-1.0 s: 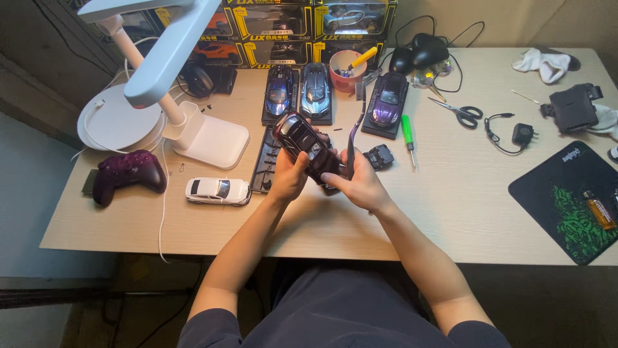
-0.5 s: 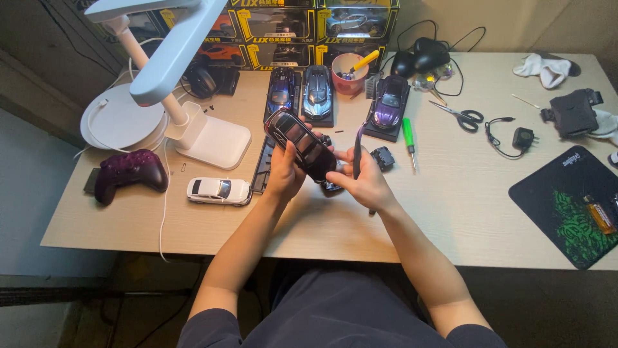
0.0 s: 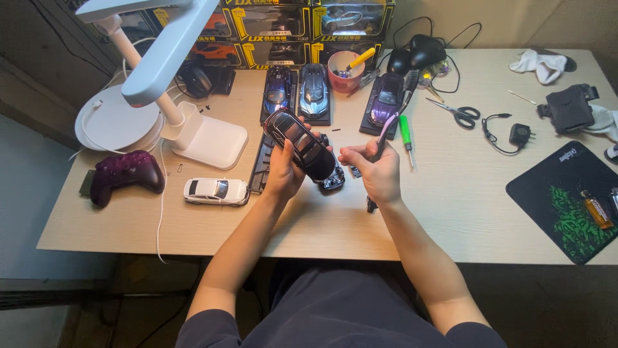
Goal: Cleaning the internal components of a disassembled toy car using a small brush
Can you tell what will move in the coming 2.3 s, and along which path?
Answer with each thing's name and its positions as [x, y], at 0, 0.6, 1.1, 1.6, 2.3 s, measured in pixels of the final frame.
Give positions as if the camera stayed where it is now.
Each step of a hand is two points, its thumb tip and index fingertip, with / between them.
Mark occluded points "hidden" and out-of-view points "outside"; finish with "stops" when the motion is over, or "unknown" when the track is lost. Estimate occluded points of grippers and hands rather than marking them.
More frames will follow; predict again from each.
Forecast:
black toy car body shell: [300, 145] [303, 147] [309, 144] [322, 135] [307, 153]
small purple and black brush: [385, 131] [387, 131] [354, 143] [367, 137] [346, 141]
left hand: [288, 140]/[300, 120] [294, 142]/[304, 120] [280, 142]/[305, 124] [290, 143]/[306, 122] [293, 133]/[317, 133]
right hand: [345, 153]/[368, 153] [356, 144]/[371, 152] [315, 178]/[346, 158] [341, 161]/[358, 152] [350, 147]/[346, 160]

